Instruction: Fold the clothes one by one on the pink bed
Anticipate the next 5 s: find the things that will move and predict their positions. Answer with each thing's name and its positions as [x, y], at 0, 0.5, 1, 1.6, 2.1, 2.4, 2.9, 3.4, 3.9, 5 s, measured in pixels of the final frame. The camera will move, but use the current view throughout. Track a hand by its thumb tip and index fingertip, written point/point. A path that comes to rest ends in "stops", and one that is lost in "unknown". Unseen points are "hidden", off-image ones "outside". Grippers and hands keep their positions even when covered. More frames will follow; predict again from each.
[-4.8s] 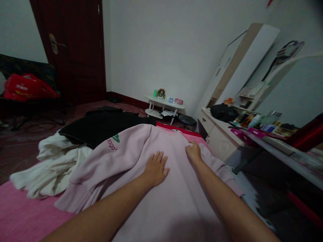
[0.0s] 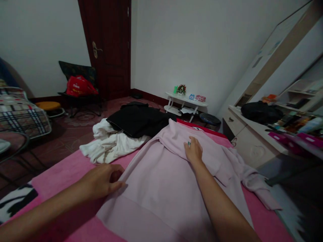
light pink sweatshirt: [179, 178] [183, 175] [195, 171] [194, 163] [193, 176] [196, 188] [195, 182] [195, 182] [199, 177] [197, 177]
left hand: [122, 182]/[123, 178] [134, 179]/[137, 178] [186, 219]/[178, 215] [185, 171]/[184, 157] [184, 172]/[184, 158] [183, 174]/[183, 159] [182, 174]/[183, 160] [175, 174]/[178, 161] [189, 157]/[187, 147] [182, 143]/[182, 138]
right hand: [185, 144]/[188, 138] [199, 119]/[201, 122] unknown

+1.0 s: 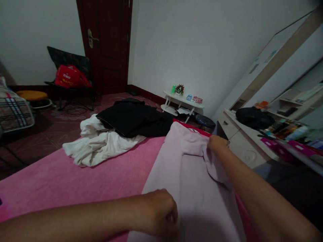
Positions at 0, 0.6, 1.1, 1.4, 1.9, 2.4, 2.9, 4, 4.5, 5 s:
light pink sweatshirt: [192, 178] [189, 167] [187, 180] [190, 193] [190, 189] [191, 189] [194, 181] [193, 182] [192, 178] [193, 174]
left hand: [179, 234]/[171, 228] [180, 176]/[180, 160] [179, 177]/[179, 161] [178, 178]/[179, 162] [177, 179]/[178, 163] [169, 178]/[173, 164] [185, 160]/[183, 149] [178, 145]/[178, 140] [171, 140]/[171, 134] [172, 132]/[173, 127]

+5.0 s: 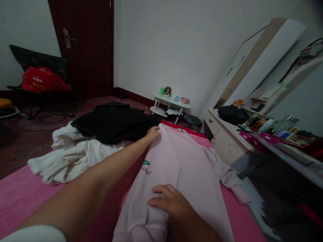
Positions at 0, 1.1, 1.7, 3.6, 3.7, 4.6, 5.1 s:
light pink sweatshirt: [181, 175] [181, 176] [181, 181] hidden hidden [175, 192] [170, 191]
left hand: [160, 134]/[160, 129] [172, 144]/[173, 141] [166, 191]/[170, 171] [165, 198]/[168, 175] [164, 198]/[168, 176] [155, 161]/[165, 154] [167, 114]/[174, 110]
right hand: [159, 217]/[148, 204] outside/[143, 232] [153, 220]/[149, 216] unknown

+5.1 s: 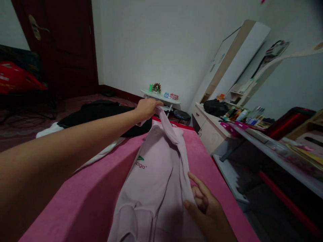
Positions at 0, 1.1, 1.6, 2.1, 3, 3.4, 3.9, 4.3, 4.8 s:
light pink sweatshirt: [160, 173] [161, 161] [156, 177] [157, 180] [153, 172] [154, 172] [154, 169] [161, 170] [159, 163]
left hand: [155, 109]/[161, 105] [169, 168]/[173, 155] [165, 160]/[170, 157] [159, 174]/[165, 160] outside/[155, 218] [146, 217]/[151, 212] [134, 135]/[133, 128] [162, 138]/[165, 153] [176, 198]/[180, 179]
right hand: [183, 198]/[187, 174] [170, 136]/[173, 131] [168, 138]/[172, 134] [169, 168]/[171, 157] [165, 207]/[155, 208] [166, 143]/[167, 135] [159, 146]/[161, 139] [188, 143]/[178, 137] [173, 146]/[174, 140]

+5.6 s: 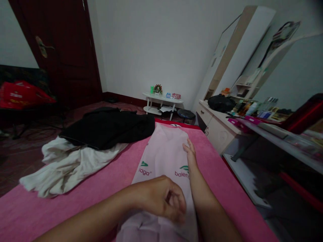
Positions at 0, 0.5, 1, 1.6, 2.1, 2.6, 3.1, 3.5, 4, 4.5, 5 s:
light pink sweatshirt: [164, 169] [163, 166] [164, 174] [163, 181] [161, 185] [175, 150] [170, 150] [169, 152] stops
left hand: [184, 216]/[184, 209] [173, 181]/[173, 159] [173, 178]/[173, 159] [136, 184]/[156, 180] [132, 229]/[149, 217] [160, 138]/[157, 137] [160, 135]/[156, 136] [158, 134]/[154, 128] [171, 139]/[169, 134] [172, 140]/[170, 135] [174, 145]/[169, 137]

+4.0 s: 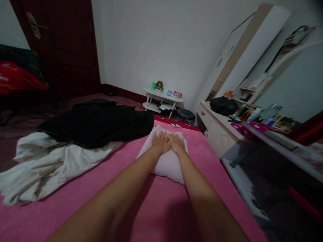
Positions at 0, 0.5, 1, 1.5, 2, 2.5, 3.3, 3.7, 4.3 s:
light pink sweatshirt: [167, 156] [166, 157] [167, 158] [168, 155] [170, 155] [166, 158] [166, 156] [165, 151] [161, 148]
left hand: [171, 142]/[169, 136] [172, 143]/[170, 137] [174, 149]/[169, 139] [175, 157]/[167, 144] [168, 167]/[165, 157] [166, 143]/[167, 135] [158, 147]/[157, 138] [148, 155]/[150, 147] [136, 143]/[142, 140]
right hand: [170, 138]/[170, 135] [170, 139]/[171, 135] [170, 142]/[171, 137] [175, 149]/[174, 143] [182, 162]/[180, 159] [167, 142]/[169, 135] [176, 146]/[176, 140] [163, 176]/[166, 155] [170, 167]/[161, 150]

